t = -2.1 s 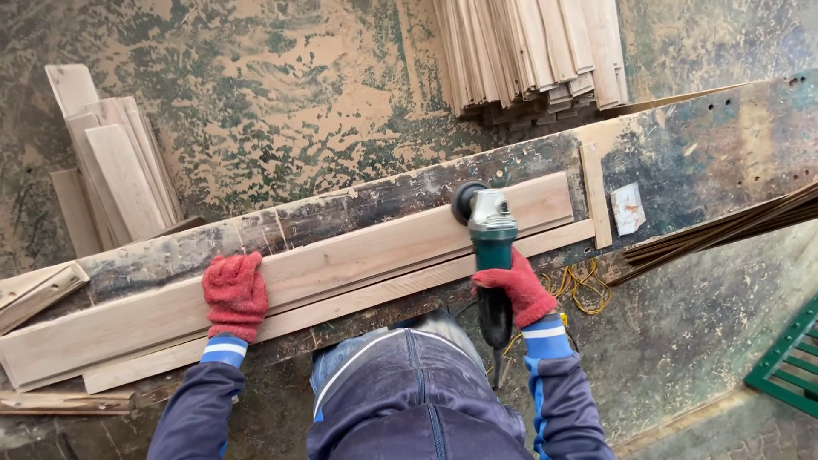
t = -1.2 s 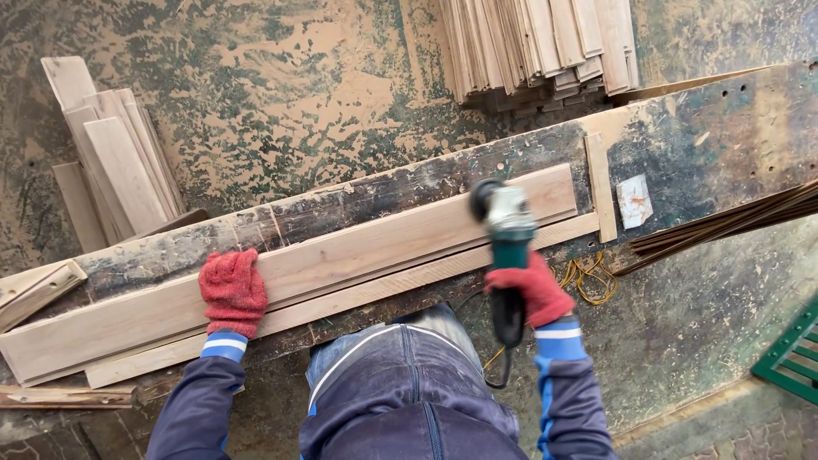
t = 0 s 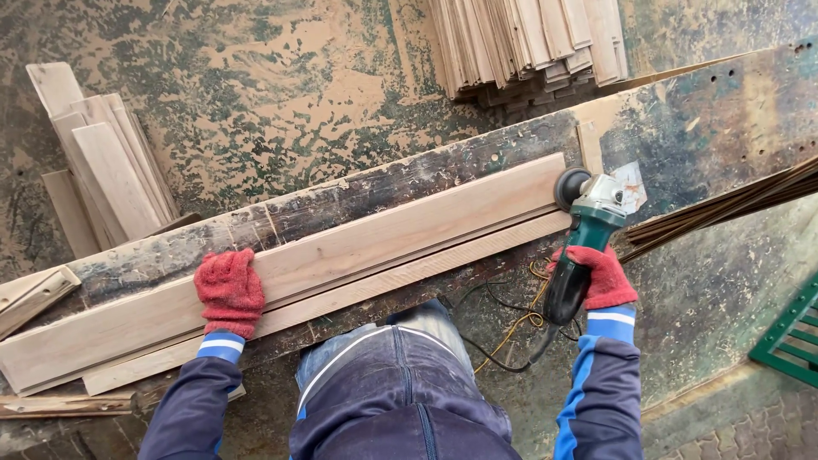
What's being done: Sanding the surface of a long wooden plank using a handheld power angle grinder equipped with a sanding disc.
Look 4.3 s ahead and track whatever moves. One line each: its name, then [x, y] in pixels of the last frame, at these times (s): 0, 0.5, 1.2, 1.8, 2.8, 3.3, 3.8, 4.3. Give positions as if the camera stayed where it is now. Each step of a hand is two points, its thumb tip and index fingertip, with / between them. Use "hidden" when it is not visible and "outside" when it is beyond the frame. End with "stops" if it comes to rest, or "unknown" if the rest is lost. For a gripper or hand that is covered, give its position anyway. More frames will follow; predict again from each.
teal angle grinder: [588, 239] [459, 279] [478, 246] [514, 236] [514, 251] [471, 272] [381, 297] [357, 304]
right hand: [565, 256]/[566, 237] [446, 313]/[454, 278] [465, 278]/[465, 253] [497, 263]/[494, 245] [493, 280]/[494, 263] [453, 305]/[459, 278] [362, 332]/[374, 297] [342, 341]/[352, 304]

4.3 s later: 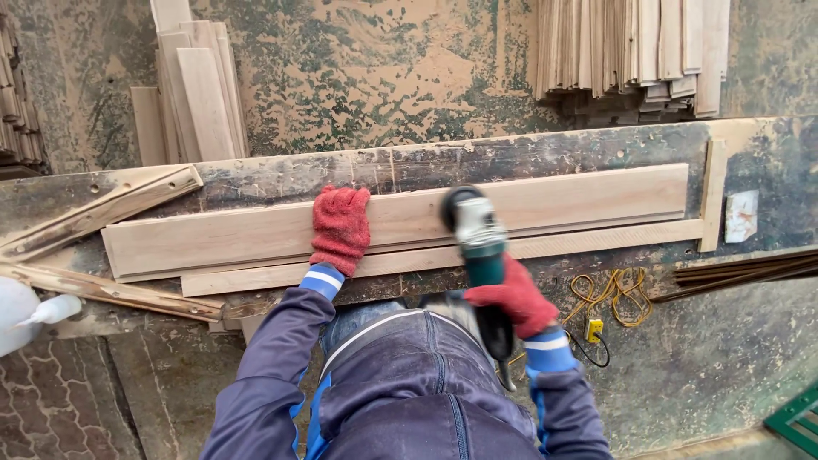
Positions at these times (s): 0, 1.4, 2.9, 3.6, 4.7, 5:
teal angle grinder: [484, 268] [448, 275] [707, 254] [582, 267] [626, 248] [687, 243]
right hand: [465, 300]/[476, 268] [428, 314]/[438, 269] [681, 266]/[681, 251] [564, 294]/[569, 263] [605, 274]/[604, 254] [668, 257]/[661, 241]

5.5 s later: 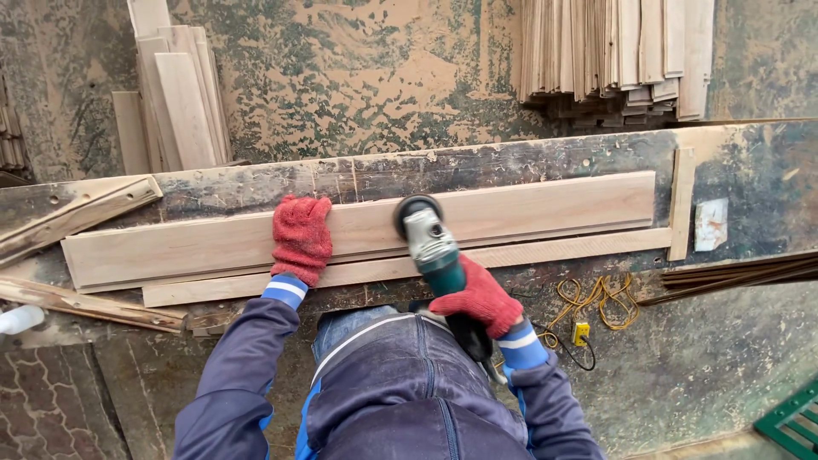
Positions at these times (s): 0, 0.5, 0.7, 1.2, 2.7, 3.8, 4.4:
teal angle grinder: [444, 276] [606, 257] [657, 257] [484, 291] [553, 260] [461, 287] [564, 323]
left hand: [321, 218]/[330, 202] [326, 215]/[335, 200] [328, 216]/[335, 201] [328, 220]/[336, 202] [327, 214]/[336, 201] [325, 218]/[332, 205] [563, 340]/[560, 312]
right hand: [424, 312]/[435, 269] [586, 272]/[583, 262] [641, 273]/[634, 255] [466, 320]/[475, 284] [534, 285]/[537, 264] [442, 320]/[445, 279] [543, 364]/[549, 309]

